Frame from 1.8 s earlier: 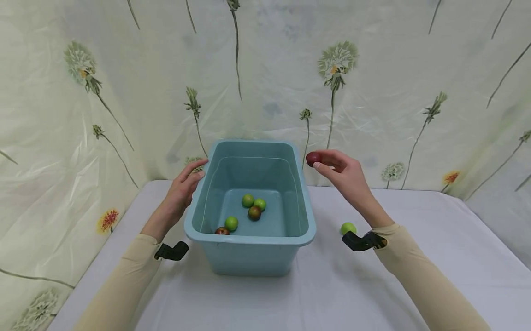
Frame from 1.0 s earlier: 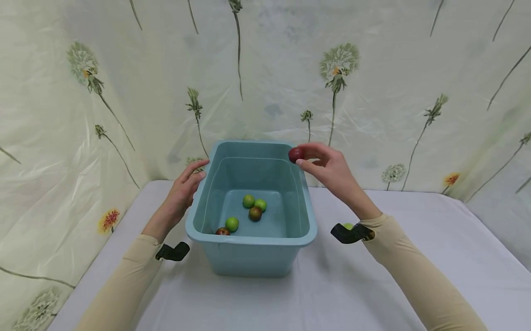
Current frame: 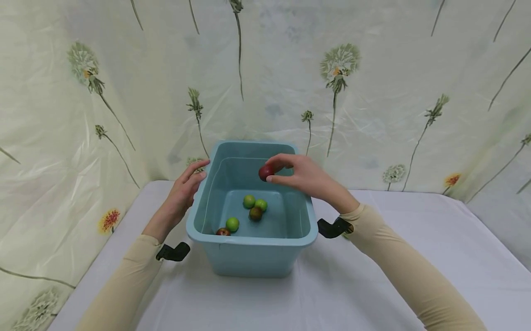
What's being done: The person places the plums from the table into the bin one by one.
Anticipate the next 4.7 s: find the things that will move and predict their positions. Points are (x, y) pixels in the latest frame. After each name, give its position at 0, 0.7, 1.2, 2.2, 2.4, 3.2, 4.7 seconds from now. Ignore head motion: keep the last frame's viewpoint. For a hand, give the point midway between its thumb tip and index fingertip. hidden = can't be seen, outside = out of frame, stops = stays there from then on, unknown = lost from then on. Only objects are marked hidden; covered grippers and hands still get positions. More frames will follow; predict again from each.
dark red plum: (265, 173) (263, 185) (253, 236) hidden hidden hidden hidden
right hand: (276, 174) (273, 186) (274, 182) (295, 167) (302, 165) (327, 169) (357, 203)

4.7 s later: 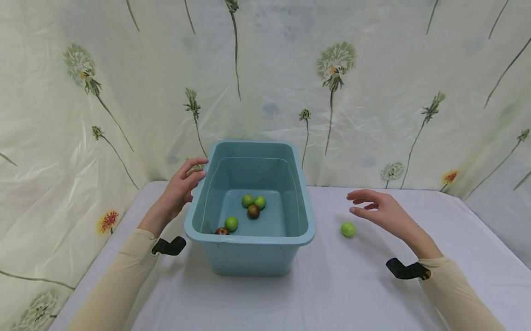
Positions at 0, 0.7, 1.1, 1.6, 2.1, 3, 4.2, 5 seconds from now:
green plum: (348, 230) (348, 230) (348, 228) (348, 228) (344, 223) (332, 206) (318, 171) (299, 154)
right hand: (355, 202) (355, 221) (354, 226) (354, 225) (350, 220) (339, 204) (328, 171) (310, 154)

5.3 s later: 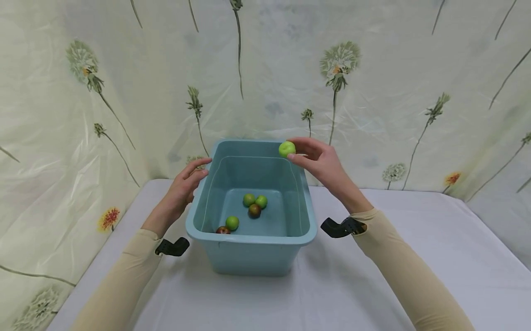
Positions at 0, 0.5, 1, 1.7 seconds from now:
green plum: (287, 150) (265, 159) (256, 171) (254, 207)
right hand: (298, 151) (276, 160) (266, 173) (267, 180)

